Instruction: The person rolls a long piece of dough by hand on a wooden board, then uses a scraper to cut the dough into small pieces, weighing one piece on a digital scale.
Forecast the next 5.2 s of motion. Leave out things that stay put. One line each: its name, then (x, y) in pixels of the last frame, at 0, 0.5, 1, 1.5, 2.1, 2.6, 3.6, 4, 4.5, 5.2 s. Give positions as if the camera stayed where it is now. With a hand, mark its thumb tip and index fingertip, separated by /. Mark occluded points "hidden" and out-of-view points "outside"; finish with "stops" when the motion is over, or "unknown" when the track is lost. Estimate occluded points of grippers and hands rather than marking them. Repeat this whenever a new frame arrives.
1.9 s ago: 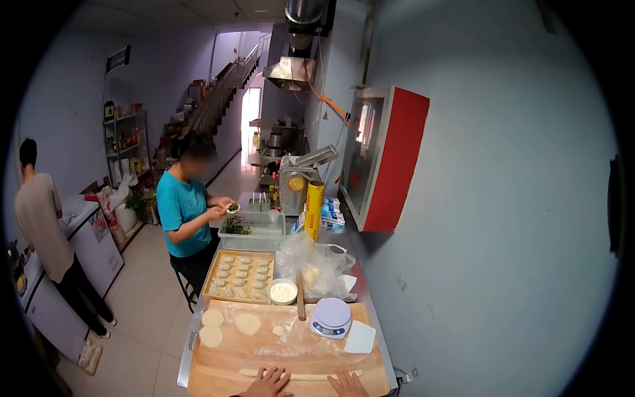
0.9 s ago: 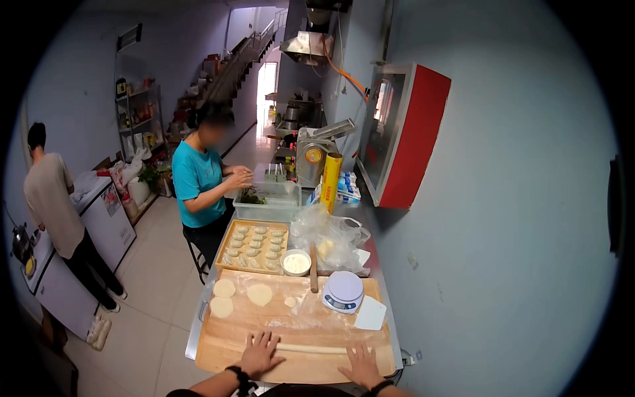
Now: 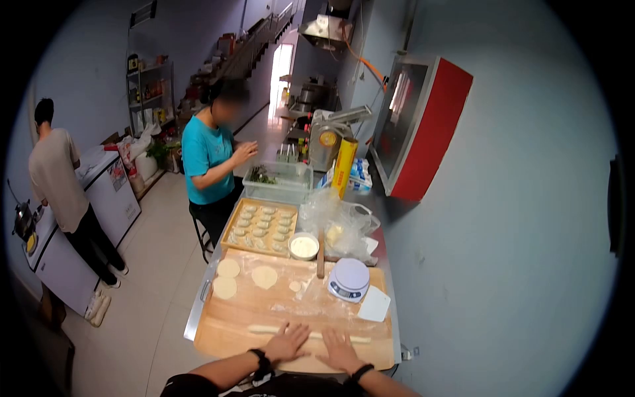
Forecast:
long rope of dough: (310, 335) (311, 335) (311, 337) (308, 340) (314, 330) (306, 293) (332, 309) (301, 329) (301, 329) (300, 339)
left hand: (308, 353)/(309, 330) (298, 351)/(298, 329) (281, 347)/(282, 325) (269, 354)/(269, 332) (275, 327)/(274, 319) (311, 325)/(314, 301) (264, 325)/(264, 322) (238, 328)/(236, 319) (307, 327)/(309, 314) (267, 349)/(267, 327)
right hand: (317, 357)/(325, 332) (328, 356)/(336, 335) (337, 356)/(346, 335) (340, 363)/(350, 342) (303, 343)/(305, 323) (290, 294)/(295, 296) (414, 265)/(414, 278) (403, 303)/(400, 311) (319, 330)/(322, 316) (329, 358)/(333, 340)

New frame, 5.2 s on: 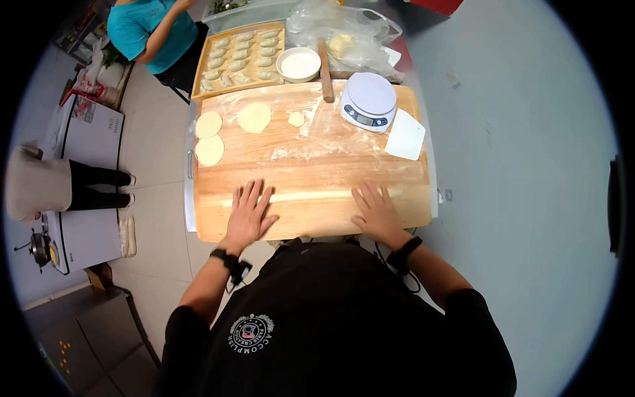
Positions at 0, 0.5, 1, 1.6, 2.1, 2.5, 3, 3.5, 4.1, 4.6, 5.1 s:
long rope of dough: (314, 196) (314, 200) (315, 202) (315, 181) (313, 185) (311, 191) (308, 184) stops
left hand: (276, 217)/(269, 187) (260, 226)/(248, 197) (255, 225)/(241, 196) (304, 196)/(304, 175) (288, 193)/(290, 183) (225, 203)/(225, 193) (237, 178)/(236, 174) (228, 186)/(225, 178) (272, 180)/(271, 177) (272, 180)/(271, 179) (234, 172)/(235, 173)
right hand: (354, 218)/(357, 190) (366, 223)/(372, 196) (375, 225)/(383, 198) (379, 192)/(379, 173) (386, 189)/(385, 177) (394, 192)/(394, 179) (383, 180)/(385, 167) stops

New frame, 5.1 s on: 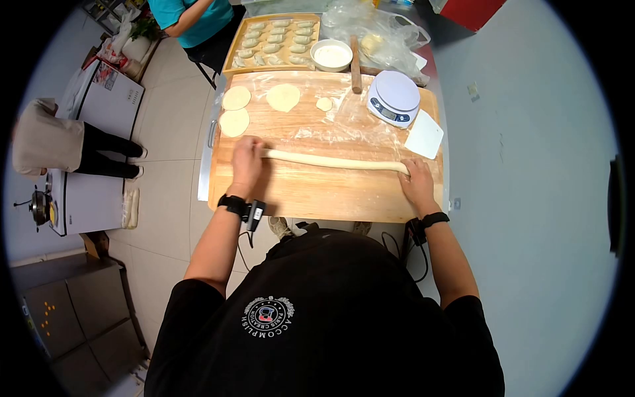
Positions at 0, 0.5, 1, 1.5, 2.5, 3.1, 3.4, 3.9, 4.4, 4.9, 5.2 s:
long rope of dough: (328, 162) (328, 161) (331, 160) (331, 173) (328, 175) (328, 168) (336, 169) (340, 171) (333, 171) (336, 175) (324, 184)
white plastic dough scraper: (425, 135) (425, 135) (425, 135) (425, 135) (425, 135) (425, 135) (425, 135) (425, 135) (431, 136) (433, 168) (430, 168)
left hand: (258, 144)/(258, 145) (222, 163)/(218, 147) (262, 161)/(263, 150) (338, 203)/(340, 172) (292, 194)/(289, 166) (326, 175)/(329, 165) (262, 171)/(264, 159) (275, 170)/(278, 156) (334, 180)/(339, 166) (376, 189)/(383, 175) (310, 192)/(316, 176)
right hand: (401, 174)/(403, 163) (400, 176)/(404, 161) (412, 176)/(419, 161) (363, 205)/(372, 175) (381, 208)/(389, 182) (353, 178)/(353, 169) (416, 181)/(415, 176) (414, 143)/(439, 144) (436, 140)/(435, 142) (441, 181)/(444, 176) (436, 178)/(438, 177)

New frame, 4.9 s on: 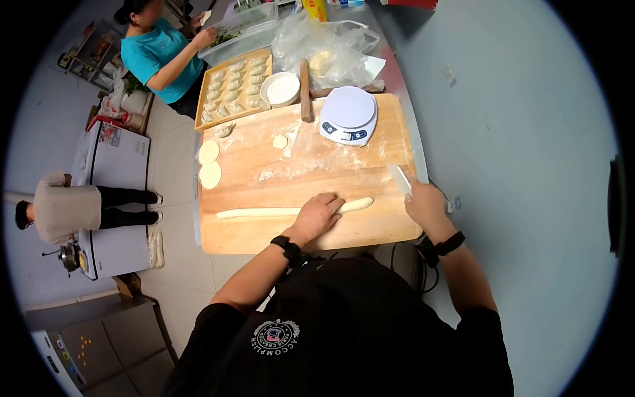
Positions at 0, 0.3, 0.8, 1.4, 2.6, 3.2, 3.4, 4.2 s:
long rope of dough: (295, 211) (290, 221) (291, 220) (309, 211) (311, 211) (296, 213) (292, 213) (290, 216)
white plastic dough scraper: (401, 181) (396, 180) (390, 204) (399, 200) (369, 195) (364, 197) (354, 195) (351, 187)
left hand: (339, 217)/(342, 202) (276, 230)/(278, 215) (270, 230)/(274, 216) (364, 207)/(367, 194) (361, 207)/(365, 197) (350, 195)/(351, 188) (349, 194)/(349, 188) (340, 203)/(342, 193)
right hand: (409, 194)/(412, 187) (403, 191)/(407, 189) (398, 218)/(402, 216) (399, 215)/(403, 216) (369, 221)/(373, 216) (367, 214)/(373, 213) (360, 215)/(364, 215) (354, 205)/(361, 204)

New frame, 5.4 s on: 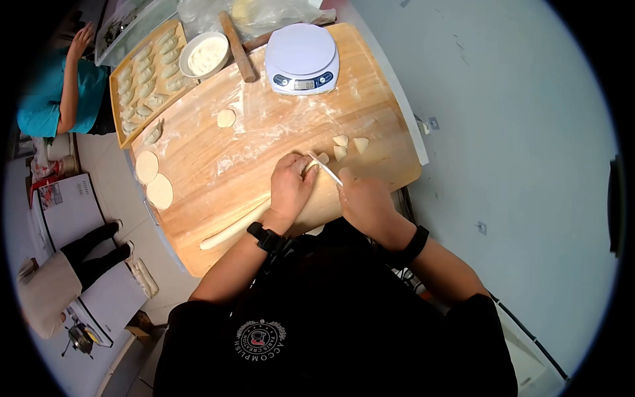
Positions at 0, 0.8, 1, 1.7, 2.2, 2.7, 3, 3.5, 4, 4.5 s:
white plastic dough scraper: (326, 169) (388, 132) (401, 133) (397, 130) (401, 135) (402, 134) (401, 130) (399, 131) (335, 185) (319, 189)
small cut piece of dough: (323, 158) (324, 146) (324, 143) (306, 48) (306, 48) (306, 48) (313, 46) (244, 96) stops
left hand: (315, 168)/(311, 160) (326, 160)/(326, 145) (325, 148)/(328, 138) (275, 81)/(265, 64) (275, 109)/(277, 97) (281, 96)/(284, 81) (313, 60)/(323, 51) (279, 147)/(279, 138) (308, 191)/(312, 179) (309, 192)/(314, 181)
right hand: (340, 187)/(347, 185) (395, 150)/(398, 138) (406, 149)/(410, 143) (406, 154)/(403, 125) (405, 152)/(402, 139) (407, 146)/(408, 141) (407, 144)/(410, 140) (407, 145)/(408, 143) (343, 200)/(346, 195) (332, 209)/(333, 207)

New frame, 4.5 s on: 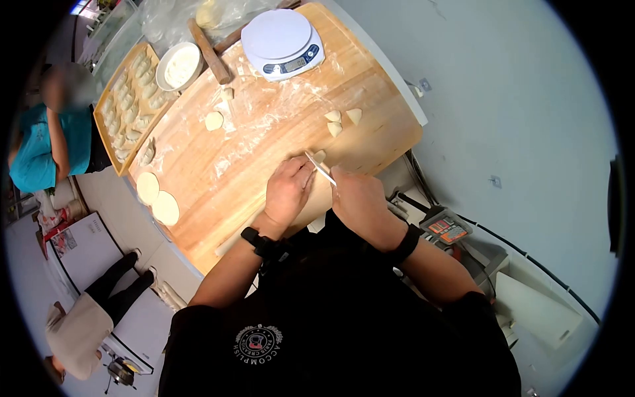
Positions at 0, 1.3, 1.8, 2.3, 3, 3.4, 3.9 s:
long rope of dough: (267, 211) (256, 215) (253, 218) (255, 222) (248, 224) (247, 223) (247, 229)
white plastic dough scraper: (320, 169) (297, 166) (300, 178) (296, 180) (285, 192) (270, 179) (276, 200)
left hand: (312, 174)/(314, 162) (291, 170)/(290, 164) (290, 189)/(288, 175) (293, 194)/(294, 181) (277, 188)/(274, 182) (277, 190)/(274, 183) (273, 209)/(272, 197)
right hand: (338, 186)/(338, 184) (318, 185)/(317, 184) (315, 193)/(318, 194) (312, 202)/(313, 199) (302, 206)/(302, 204) (288, 196)/(290, 196) (287, 215)/(294, 216)

